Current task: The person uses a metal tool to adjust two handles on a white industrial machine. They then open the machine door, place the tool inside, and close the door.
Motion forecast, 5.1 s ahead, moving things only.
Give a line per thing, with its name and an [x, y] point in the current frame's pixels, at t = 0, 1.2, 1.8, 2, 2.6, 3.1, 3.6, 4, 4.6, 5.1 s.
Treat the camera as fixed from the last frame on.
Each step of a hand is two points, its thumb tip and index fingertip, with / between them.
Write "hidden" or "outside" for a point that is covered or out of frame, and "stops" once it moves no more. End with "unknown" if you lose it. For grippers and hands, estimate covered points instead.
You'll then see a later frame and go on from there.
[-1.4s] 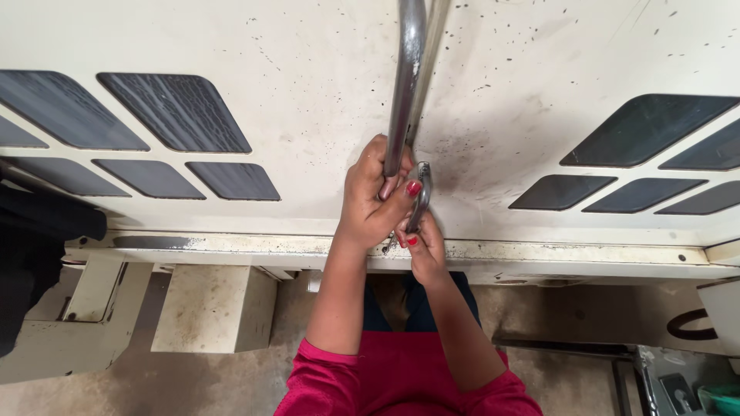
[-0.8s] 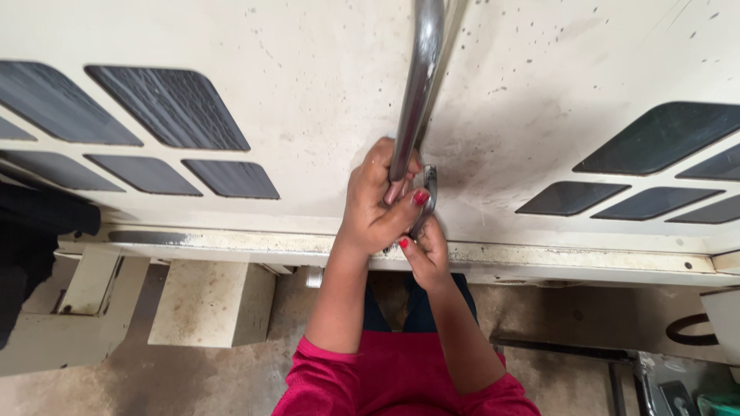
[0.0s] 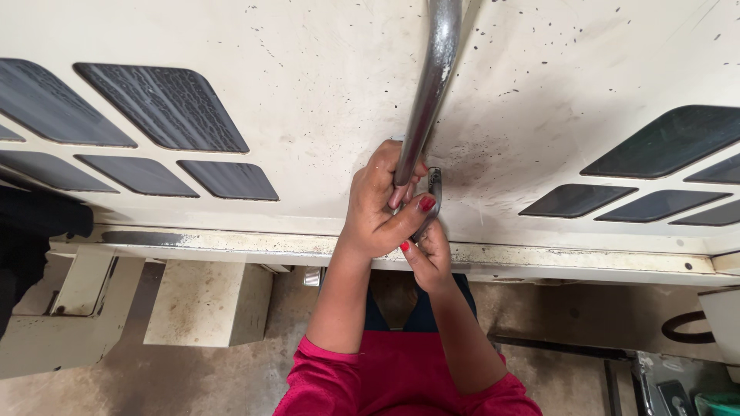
left hand: [426, 198]/[422, 164] [426, 195]/[422, 156] [423, 198]/[415, 165] [422, 199]/[415, 166] [425, 199]/[421, 161] [425, 199]/[422, 158] [433, 192]/[425, 150] [442, 175]/[442, 139] [429, 154]/[425, 136] [430, 151]/[423, 136]
right hand: [408, 242]/[412, 207] [409, 241]/[414, 204] [403, 244]/[406, 209] [402, 245]/[406, 211] [406, 244]/[413, 207] [408, 244]/[415, 207] [413, 240]/[422, 203] [422, 222]/[428, 193] [410, 197]/[411, 194] [408, 199]/[416, 181]

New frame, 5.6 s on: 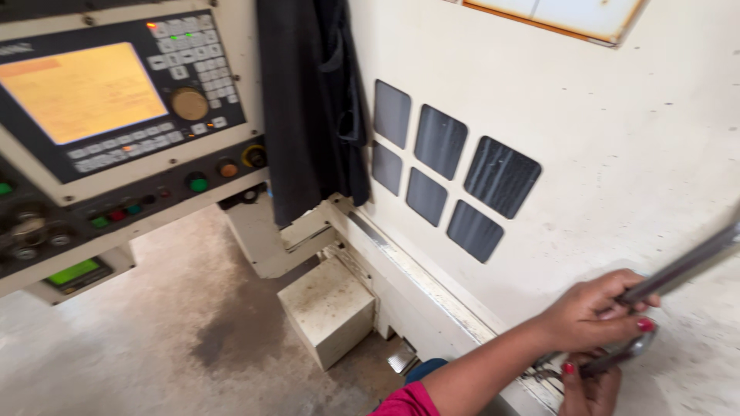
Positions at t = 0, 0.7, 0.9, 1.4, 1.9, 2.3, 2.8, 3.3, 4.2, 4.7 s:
left hand: [643, 326]/[648, 307] [652, 340]/[662, 314] [654, 344]/[661, 316] [652, 350]/[665, 318] [648, 350]/[659, 319] [629, 347]/[655, 318] [628, 348]/[649, 324] [630, 347]/[655, 322] [644, 351]/[663, 322] [646, 360]/[663, 328]
right hand: [571, 365]/[589, 353] [573, 376]/[595, 362] [574, 380]/[596, 364] [572, 385]/[595, 366] [569, 387]/[588, 369] [565, 390]/[579, 374] [562, 390]/[580, 370] [563, 390]/[584, 367] [569, 391]/[591, 372] [569, 396]/[598, 374]

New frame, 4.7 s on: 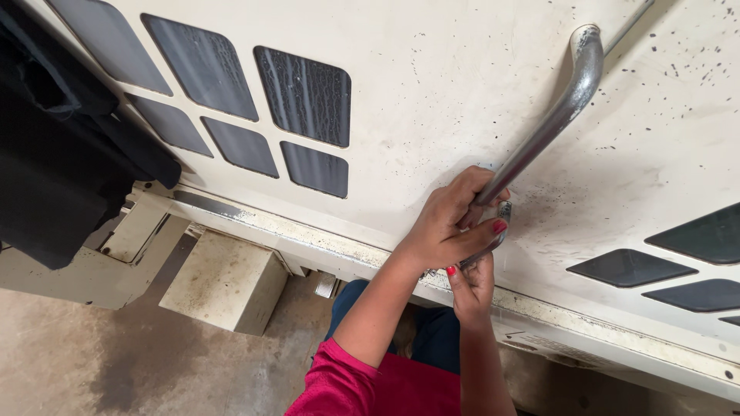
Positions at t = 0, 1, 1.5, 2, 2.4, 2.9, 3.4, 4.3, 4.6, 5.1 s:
left hand: [499, 225]/[506, 193] [501, 226]/[505, 191] [498, 227]/[504, 190] [498, 226]/[503, 190] [490, 226]/[499, 192] [470, 226]/[482, 195] [462, 231]/[464, 199] [455, 231]/[455, 197] stops
right hand: [453, 267]/[469, 237] [452, 268]/[467, 239] [451, 267]/[466, 238] [451, 267]/[464, 240] [449, 266]/[461, 240] [434, 267]/[448, 239] [425, 270]/[435, 250] [423, 272]/[431, 250] stops

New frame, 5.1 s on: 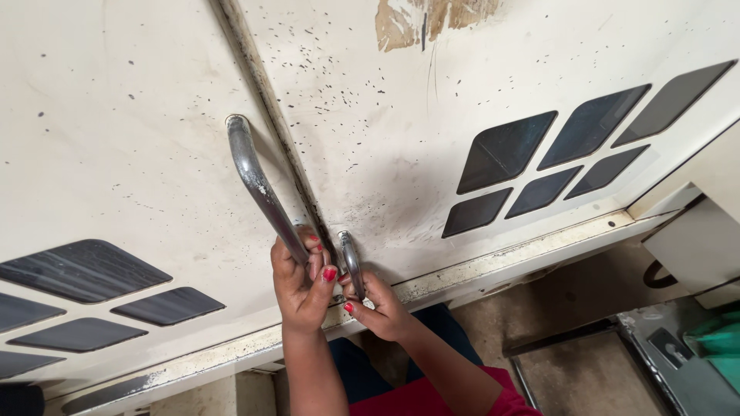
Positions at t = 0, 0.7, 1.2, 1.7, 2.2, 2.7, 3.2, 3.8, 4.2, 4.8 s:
dark gray cloth: [18, 400] [18, 400] [18, 400] [18, 400] [18, 400] [18, 400] [18, 400] [18, 400] [18, 400] outside
left hand: [332, 266]/[311, 240] [333, 267]/[311, 239] [330, 269]/[305, 241] [334, 268]/[313, 241] [337, 269]/[316, 242] [337, 269]/[321, 241] [341, 268]/[325, 239] [342, 255]/[323, 223] [247, 269]/[202, 240] outside
right hand: [348, 306]/[342, 285] [348, 306]/[343, 285] [346, 308]/[341, 286] [348, 306]/[343, 284] [351, 308]/[346, 285] [354, 308]/[349, 286] [357, 305]/[352, 283] [364, 292]/[362, 262] [357, 271]/[356, 247] [349, 283]/[345, 261]

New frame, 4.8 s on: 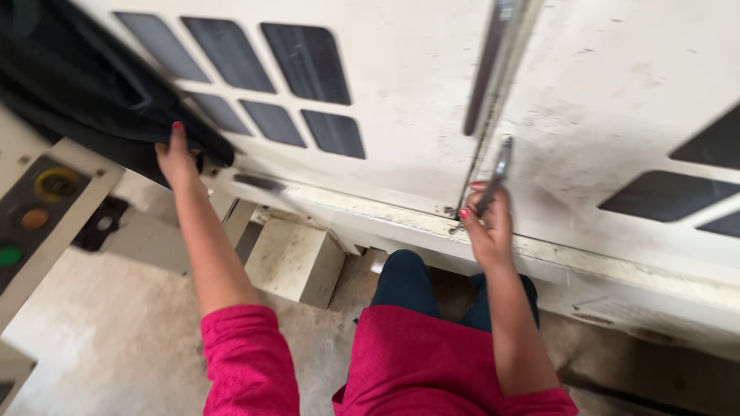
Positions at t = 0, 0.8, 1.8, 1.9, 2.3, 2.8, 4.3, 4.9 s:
dark gray cloth: [98, 87] [259, 52] [254, 84] [251, 102] [237, 109] [123, 144] [280, 94] [246, 114]
left hand: [175, 105]/[159, 104] [423, 54]/outside [411, 170]/[385, 143] [393, 172]/[353, 141] [336, 178]/[336, 180] [331, 265]/[322, 240] [442, 145]/[428, 131] [329, 133]/[322, 121]
right hand: [465, 210]/[474, 189] [465, 225]/[473, 201] [466, 227]/[475, 205] [468, 229]/[476, 207] [460, 228]/[470, 207] [470, 216]/[486, 197] [460, 227]/[470, 205] [455, 225]/[462, 208]

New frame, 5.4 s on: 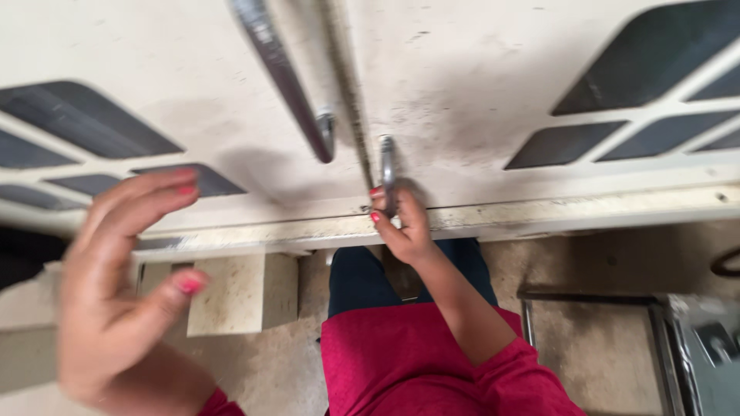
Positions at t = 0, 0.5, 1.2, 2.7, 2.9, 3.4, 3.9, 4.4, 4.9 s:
left hand: [201, 273]/[181, 199] [269, 121]/[336, 125] [307, 135]/[349, 114] [337, 146]/[293, 79] [336, 145]/[291, 79] [354, 145]/[296, 78] [359, 149]/[292, 78] [340, 144]/[311, 71] [339, 147]/[309, 76]
right hand: [375, 212]/[374, 197] [380, 214]/[377, 197] [394, 214]/[383, 197] [398, 212]/[406, 176] [395, 214]/[388, 178] [392, 211]/[388, 179] [390, 213]/[384, 187] stops

